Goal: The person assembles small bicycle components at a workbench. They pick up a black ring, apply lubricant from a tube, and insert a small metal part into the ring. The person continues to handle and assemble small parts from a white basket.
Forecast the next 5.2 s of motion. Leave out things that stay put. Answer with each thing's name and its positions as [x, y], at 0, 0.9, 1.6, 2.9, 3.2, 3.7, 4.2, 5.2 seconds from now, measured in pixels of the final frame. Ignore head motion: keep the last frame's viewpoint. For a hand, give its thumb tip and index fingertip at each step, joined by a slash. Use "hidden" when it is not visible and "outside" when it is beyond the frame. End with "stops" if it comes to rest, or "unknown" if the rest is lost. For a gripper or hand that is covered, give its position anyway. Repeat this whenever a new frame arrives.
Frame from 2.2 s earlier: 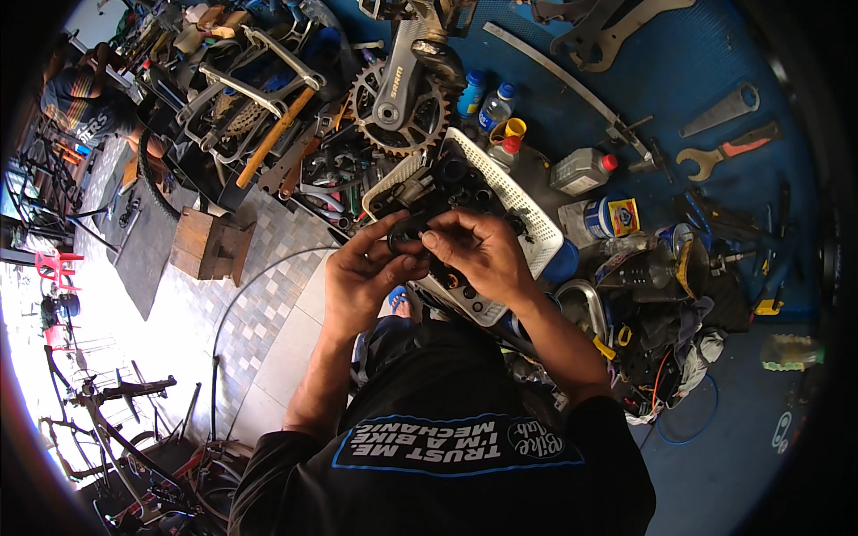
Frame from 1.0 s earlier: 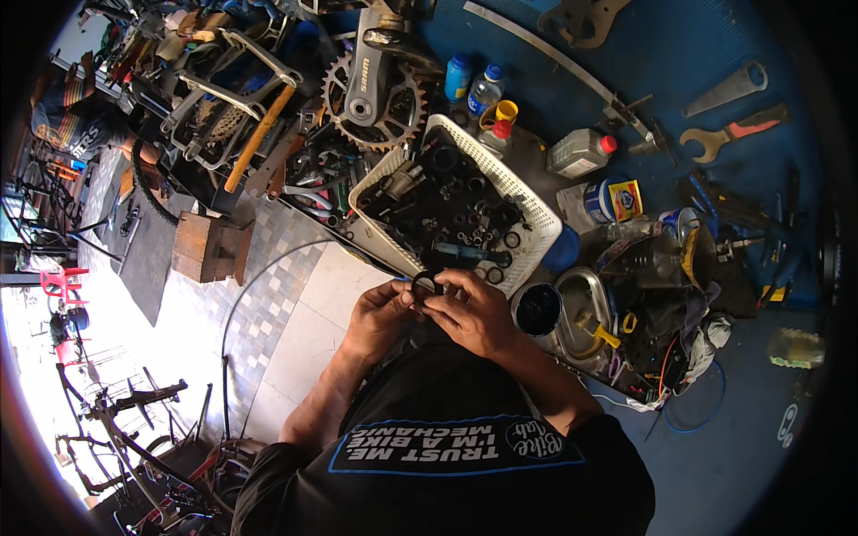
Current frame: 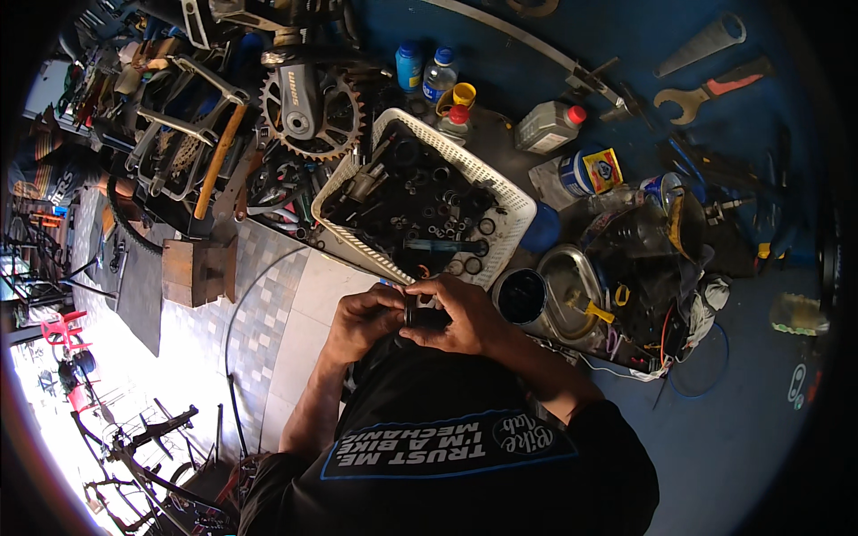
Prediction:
black bearing ring: [410, 310] [414, 303] [410, 309] [397, 308] [398, 310] [410, 306] [404, 300] [530, 346]
left hand: [402, 317]/[405, 308] [403, 310]/[404, 300] [402, 309]/[402, 299] [388, 308]/[388, 299] [388, 311]/[390, 301] [391, 289]/[396, 279] [385, 283]/[383, 261] [534, 364]/[530, 321]
right hand: [408, 334]/[412, 288] [408, 325]/[411, 288] [401, 329]/[412, 283] [395, 333]/[402, 286] [396, 335]/[400, 289] [408, 330]/[414, 283] [405, 327]/[411, 279] [578, 325]/[584, 328]

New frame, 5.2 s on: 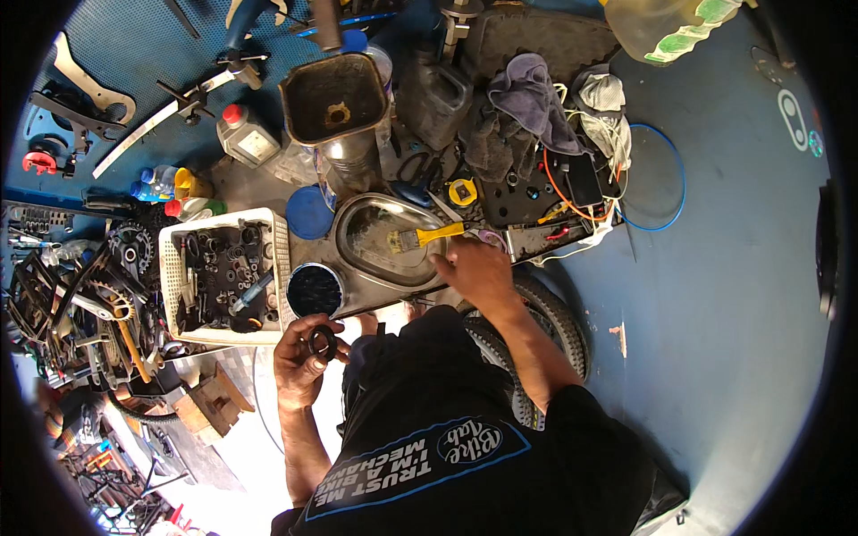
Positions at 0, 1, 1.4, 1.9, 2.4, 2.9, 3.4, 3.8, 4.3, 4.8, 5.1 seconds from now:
black bearing ring: [322, 343] [372, 337] [290, 346] [219, 356] [195, 353] [182, 355] [164, 345] [160, 336] stops
teal grease syringe: [251, 293] [251, 293] [251, 293] [251, 293] [251, 293] [256, 296] [119, 307] [113, 309] [121, 300] [118, 304] [115, 305]
left hand: [320, 362]/[321, 315] [373, 358]/[367, 312] [299, 372]/[278, 321] [214, 372]/[209, 335] [190, 371]/[186, 332] [191, 376]/[173, 337] [166, 371]/[158, 327] [174, 360]/[149, 320] [178, 360]/[148, 323] [178, 362]/[151, 326] [167, 362]/[159, 316]
right hand: [425, 263]/[447, 255] [471, 261]/[476, 245] [440, 248]/[440, 224] [336, 325]/[316, 279] [281, 308]/[266, 267] [264, 295]/[245, 288] [120, 255]/[109, 287] [97, 206]/[113, 304] [106, 213]/[127, 294] [101, 221]/[127, 301] [98, 222]/[124, 305]

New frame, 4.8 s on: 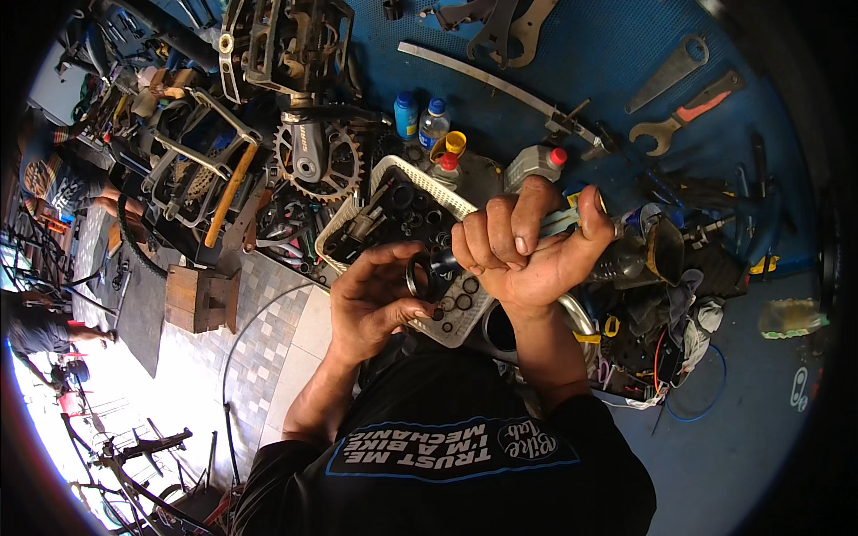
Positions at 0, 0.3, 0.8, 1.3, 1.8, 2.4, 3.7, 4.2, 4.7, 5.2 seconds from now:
teal grease syringe: [516, 239] [516, 237] [516, 235] [518, 230] [517, 230] [515, 231] [507, 226] [497, 215] [493, 224] [509, 234]
left hand: [422, 313]/[410, 252] [419, 306]/[413, 248] [400, 281]/[424, 249] [405, 279]/[415, 236] [422, 295]/[421, 237] [398, 280]/[422, 242] [377, 266]/[432, 281] [383, 278]/[434, 251] [383, 304]/[418, 238] [399, 319]/[414, 240]
right hand: [607, 186]/[531, 248] [608, 185]/[531, 250] [611, 180]/[531, 251] [610, 175]/[530, 244] [613, 185]/[527, 247] [610, 186]/[524, 255] [612, 172]/[523, 248] [593, 152]/[516, 236] [580, 147]/[513, 235] [596, 158]/[531, 251]

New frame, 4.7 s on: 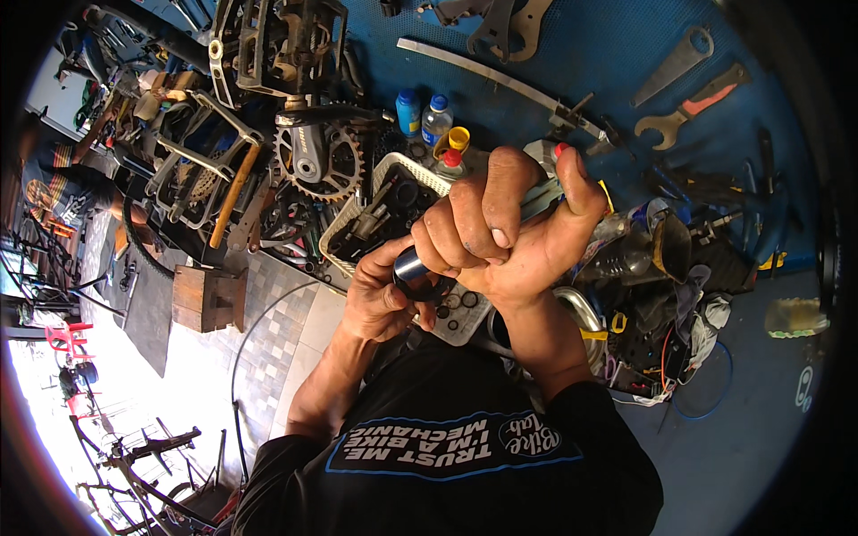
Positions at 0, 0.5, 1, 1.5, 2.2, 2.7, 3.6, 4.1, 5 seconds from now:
black bearing ring: [421, 277] [418, 270] [411, 262] [367, 251] [387, 256] [390, 250] [397, 249] [384, 241] [390, 232]
teal grease syringe: [489, 228] [506, 238] [515, 232] [486, 186] [446, 221] [445, 230] stops
left hand: [385, 304]/[420, 237] [401, 320]/[415, 240] [398, 303]/[407, 224] [358, 277]/[360, 225] [392, 283]/[383, 231] [394, 282]/[383, 226] [403, 279]/[393, 230] [352, 211]/[386, 232] [383, 246]/[388, 201]
right hand: [582, 143]/[513, 236] [599, 155]/[532, 252] [617, 159]/[544, 241] [488, 214]/[483, 177] [448, 252]/[429, 223] [441, 269]/[395, 255] [492, 263]/[410, 242] [444, 248]/[396, 239] [437, 301]/[398, 249]

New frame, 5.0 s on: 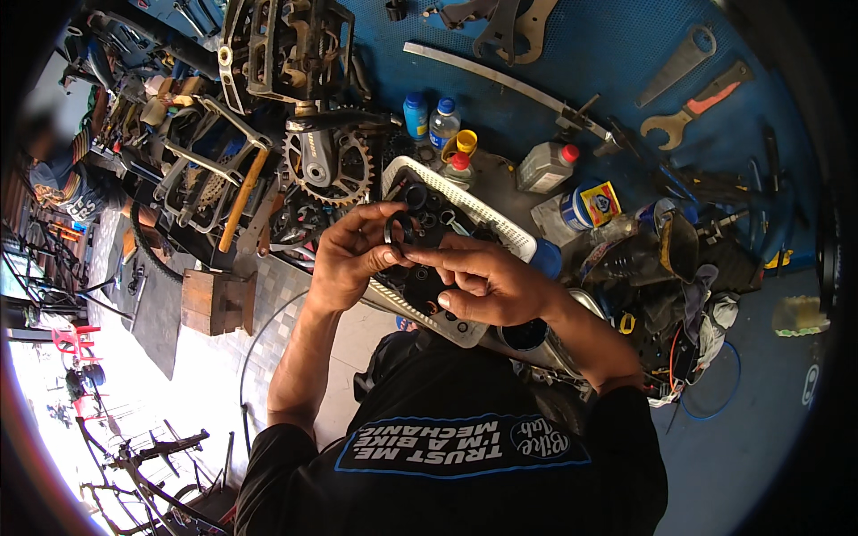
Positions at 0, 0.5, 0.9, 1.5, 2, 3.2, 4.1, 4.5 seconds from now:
black bearing ring: [399, 236] [386, 218] [368, 271] [341, 292] [353, 288] [356, 284] [364, 282] [364, 282]
left hand: [393, 250]/[398, 205] [383, 230]/[386, 197] [346, 272]/[372, 258] [321, 297]/[347, 279] [331, 292]/[357, 274] [335, 289]/[361, 270] [345, 285]/[367, 268] [344, 286]/[368, 267]
right hand: [447, 304]/[408, 253] [455, 290]/[420, 255] [423, 251]/[424, 237] [422, 246]/[422, 238] [437, 244]/[416, 231] [448, 256]/[417, 239] [458, 268]/[427, 240] [455, 265]/[424, 240]

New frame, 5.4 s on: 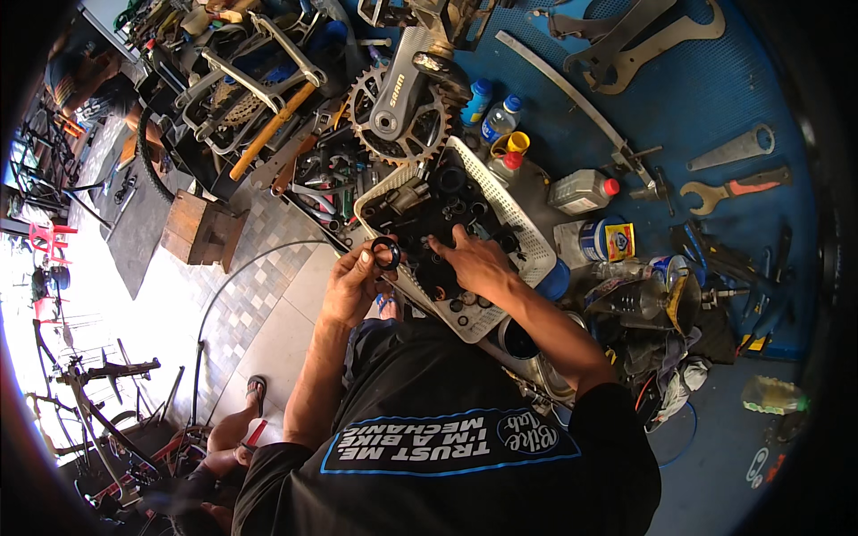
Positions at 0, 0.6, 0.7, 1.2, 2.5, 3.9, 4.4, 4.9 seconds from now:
black bearing ring: [385, 252] [386, 252] [384, 252] [385, 254] [382, 256] [399, 244] [417, 237] [425, 235]
left hand: [365, 251]/[388, 242] [366, 249]/[390, 244] [365, 250]/[388, 244] [366, 250]/[388, 247] [365, 254]/[387, 247] [383, 244]/[402, 231] [411, 254]/[420, 214] [424, 250]/[425, 215]
right hand: [466, 264]/[435, 236] [461, 258]/[441, 244] [463, 253]/[443, 236] [474, 255]/[443, 235] [472, 254]/[445, 224] [447, 237]/[451, 231] [447, 236]/[448, 228] [450, 227]/[453, 222]

